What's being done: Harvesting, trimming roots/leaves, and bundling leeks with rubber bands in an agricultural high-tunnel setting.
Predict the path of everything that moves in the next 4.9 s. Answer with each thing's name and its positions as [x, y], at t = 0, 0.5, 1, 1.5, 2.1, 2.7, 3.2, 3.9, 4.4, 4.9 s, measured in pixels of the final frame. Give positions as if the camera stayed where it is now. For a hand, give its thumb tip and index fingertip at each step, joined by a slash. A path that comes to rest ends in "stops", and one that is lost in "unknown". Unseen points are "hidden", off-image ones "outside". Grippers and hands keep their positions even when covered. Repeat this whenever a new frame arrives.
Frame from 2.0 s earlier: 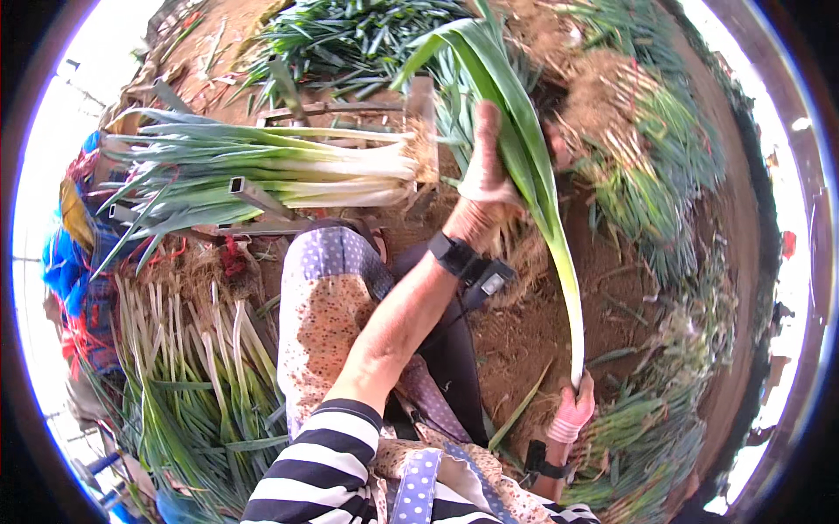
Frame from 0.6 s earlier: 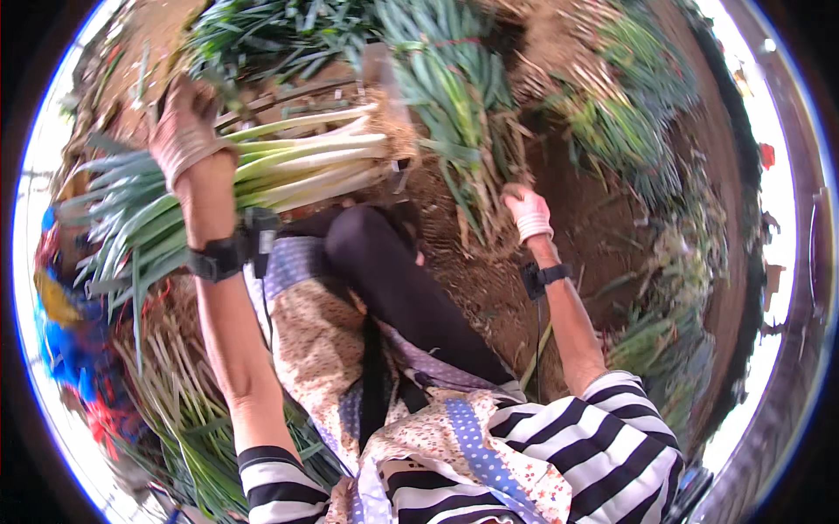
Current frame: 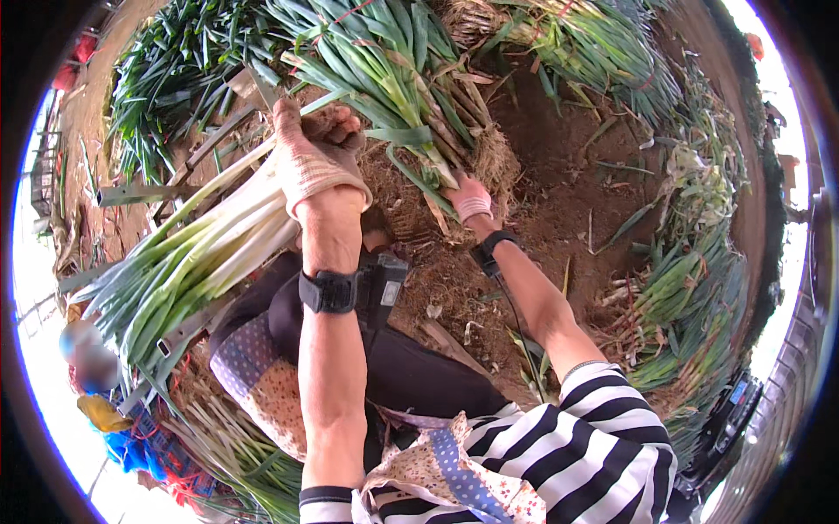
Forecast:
thick leek with broad leaves: [413, 124] [408, 117] [408, 130] [484, 176] [703, 201] [497, 72] [454, 43] [386, 118] [427, 162] [429, 178]
dry yellowish leek leaf: hidden hidden hidden hidden hidden hidden hidden [402, 67] [569, 133] hidden
left hand: [278, 109]/[313, 124] [305, 105]/[336, 117] [314, 101]/[346, 113] [362, 100]/[386, 116] [548, 148]/[550, 168] [476, 95]/[498, 108] [505, 160]/[490, 180] [321, 90]/[381, 74] [347, 80]/[422, 73] [279, 112]/[436, 59]
right hand: [442, 191]/[455, 174] [441, 182]/[452, 174] [429, 192]/[436, 186] [558, 266]/[568, 251] [659, 319]/[675, 312] [561, 217]/[583, 204] [544, 188]/[565, 177] [474, 208]/[521, 169] [501, 256]/[498, 237] [564, 347]/[569, 346]

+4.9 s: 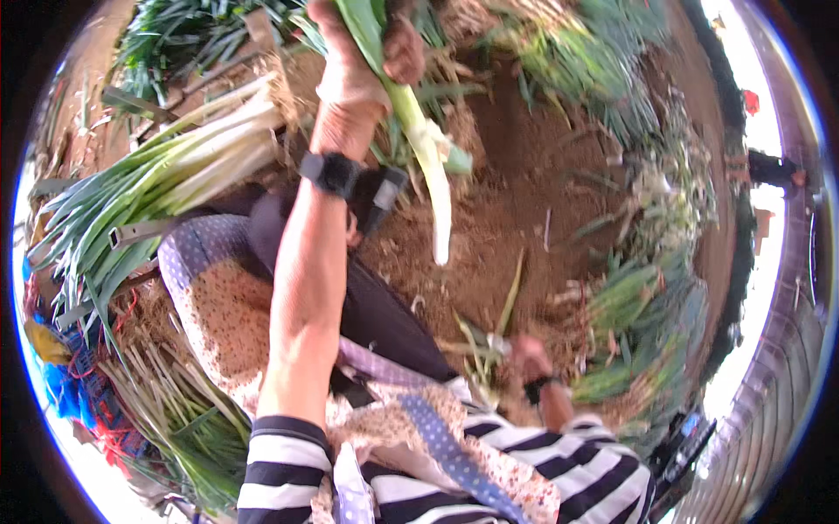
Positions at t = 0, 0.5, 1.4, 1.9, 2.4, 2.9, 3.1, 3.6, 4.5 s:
thick leek with broad leaves: [400, 94] [409, 115] [396, 79] [419, 72] [379, 69] [372, 72] [365, 59] [375, 61] [390, 74]
green outer leek leaf: hidden hidden hidden outside [461, 320] [479, 345] stops
left hand: [299, 13]/[425, 9] [316, 16]/[435, 25] [370, 15]/[370, 12] [417, 26]/[421, 26] [345, 1]/[384, 23] [277, 25]/[392, 3] [302, 11]/outside [335, 1]/outside [379, 10]/[399, 17]
right hand: [514, 338]/[518, 337] [452, 187]/[449, 177] [514, 217]/[518, 205] [507, 65]/[487, 54] [507, 349]/[509, 344] [463, 239]/[465, 210] [438, 226]/[453, 211] [464, 116]/[452, 91] [412, 106]/[416, 83]

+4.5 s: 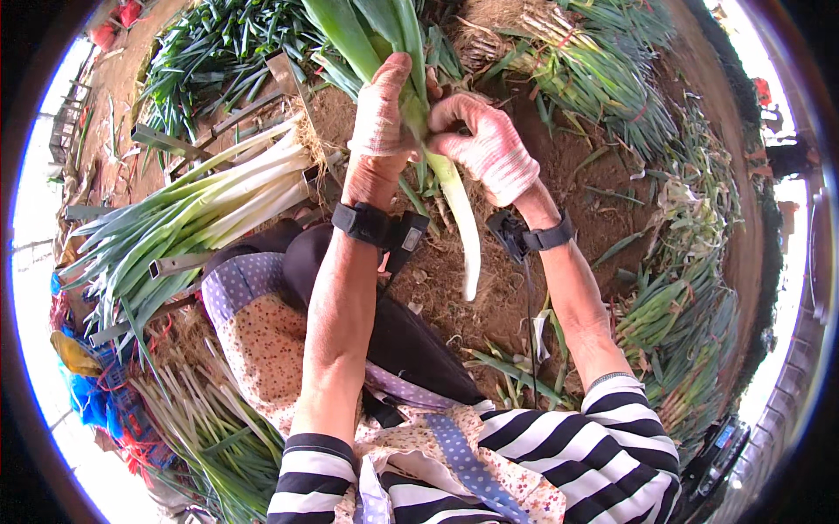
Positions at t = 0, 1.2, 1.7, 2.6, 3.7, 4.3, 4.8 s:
thick leek with broad leaves: [417, 118] [368, 115] [352, 103] [358, 113] [341, 144] [345, 137] [328, 115]
left hand: [400, 57]/[420, 61] [318, 53]/[326, 54] [317, 56]/[333, 68] [327, 66]/[300, 74] [309, 86]/[300, 92] [276, 71]/[300, 70] [287, 76]/[315, 70]
right hand: [439, 147]/[441, 126] [533, 337]/[541, 327] [480, 238]/[505, 212] [515, 251]/[536, 215] [506, 267]/[515, 238] [549, 318]/[542, 320] [549, 280]/[560, 263]

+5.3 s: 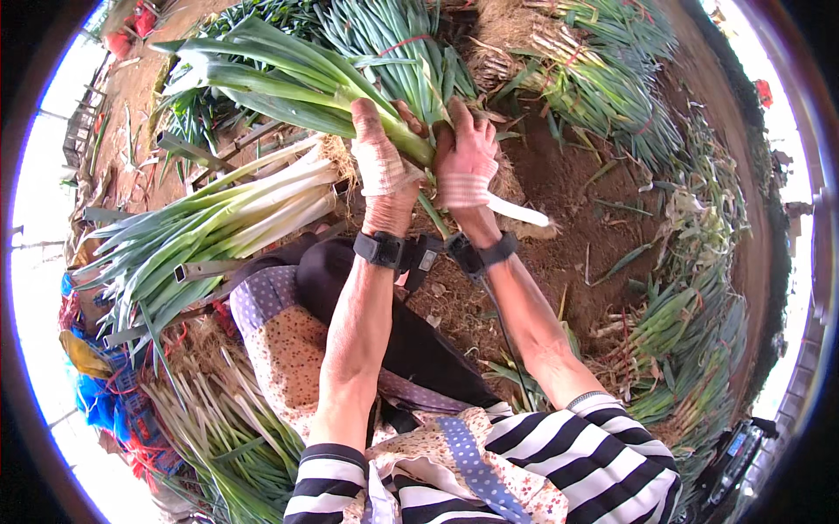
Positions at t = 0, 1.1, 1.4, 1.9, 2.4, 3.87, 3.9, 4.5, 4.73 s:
slender leek: [216, 183] [216, 183] [216, 183] [216, 183] [216, 183] [216, 183] [216, 183] [197, 187] [200, 200]
thick leek with broad leaves: [404, 138] [366, 140] [346, 140] [215, 126] [148, 169] [188, 186] stops
left hand: [358, 98]/[386, 94] [297, 101]/[342, 102] [276, 113]/[320, 107] [118, 156]/[174, 91] [118, 168]/[122, 174] [211, 208]/[203, 220] [210, 207]/[202, 218] [218, 211]/[214, 191] [212, 219]/[206, 212]
right hand: [448, 127]/[465, 102] [473, 181]/[478, 161] [516, 175]/[521, 167] [429, 176]/[434, 142] [303, 116]/[300, 102] [264, 147]/[257, 136] [265, 148]/[258, 136] [262, 150]/[255, 140] [258, 149]/[252, 138]

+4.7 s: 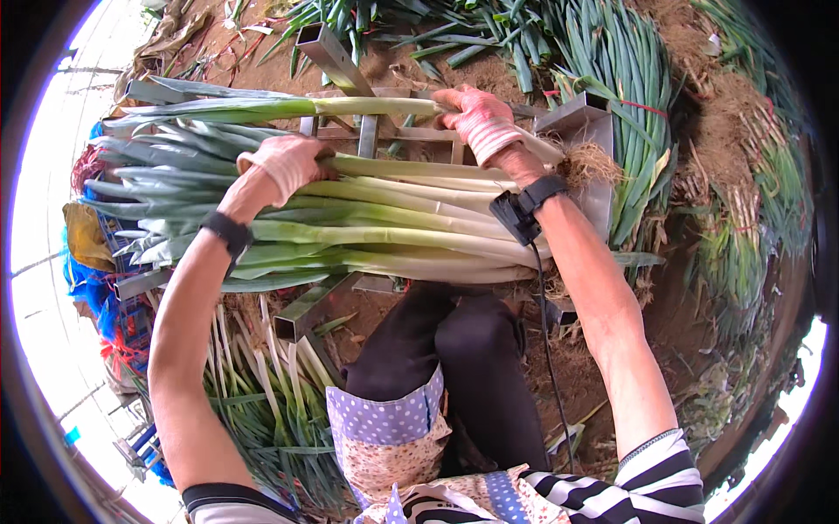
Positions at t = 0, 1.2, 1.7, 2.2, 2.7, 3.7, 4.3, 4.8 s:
slender leek: [334, 164] [356, 164] [356, 164] hidden hidden hidden hidden hidden
thick leek with broad leaves: [308, 106] [360, 140] [366, 136] [365, 147] [368, 150] [352, 148] [348, 150] [344, 150]
left hand: [330, 176]/[321, 156] [328, 132]/[321, 129] [333, 134]/[332, 132] [338, 153]/[366, 135] [340, 151]/[363, 140] [345, 153]/[337, 139] [338, 152]/[329, 126] [322, 154]/[315, 135]
right hand: [441, 120]/[436, 97] [464, 155]/[463, 145] [517, 166]/[516, 163] [518, 178]/[516, 171] [516, 179]/[516, 174] [499, 189]/[508, 177] [494, 187]/[504, 176] [493, 186]/[504, 173]

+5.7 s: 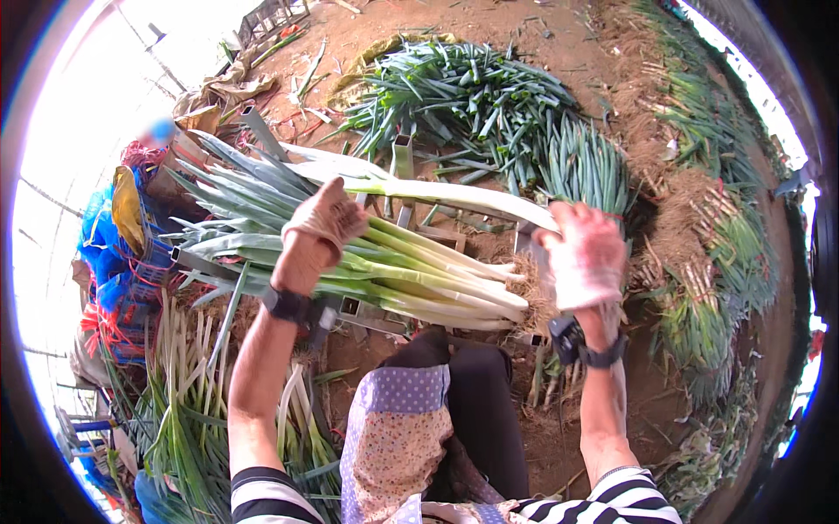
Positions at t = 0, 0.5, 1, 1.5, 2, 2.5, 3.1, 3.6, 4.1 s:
thick leek with broad leaves: [380, 186] [548, 299] [563, 361] [503, 340] [444, 309] [423, 304] [416, 317] [422, 294] [359, 134]
green leek leaf with white sheath: hidden hidden [675, 363] [586, 476] hidden hidden hidden hidden hidden
left hand: [340, 179]/[347, 198] [496, 224]/[515, 220] [567, 304]/[575, 303] [466, 258]/[499, 258] [374, 226]/[407, 236] [383, 229]/[354, 227] [367, 244]/[377, 248] [340, 228]/[360, 234] [296, 83]/[295, 94]
right hand: [548, 236]/[560, 224] [609, 447]/[636, 425] [625, 430]/[640, 392] [579, 517]/[587, 508] outside [561, 465]/[591, 444] [562, 494]/[574, 490] [579, 414]/[609, 395] [530, 242]/[532, 218]

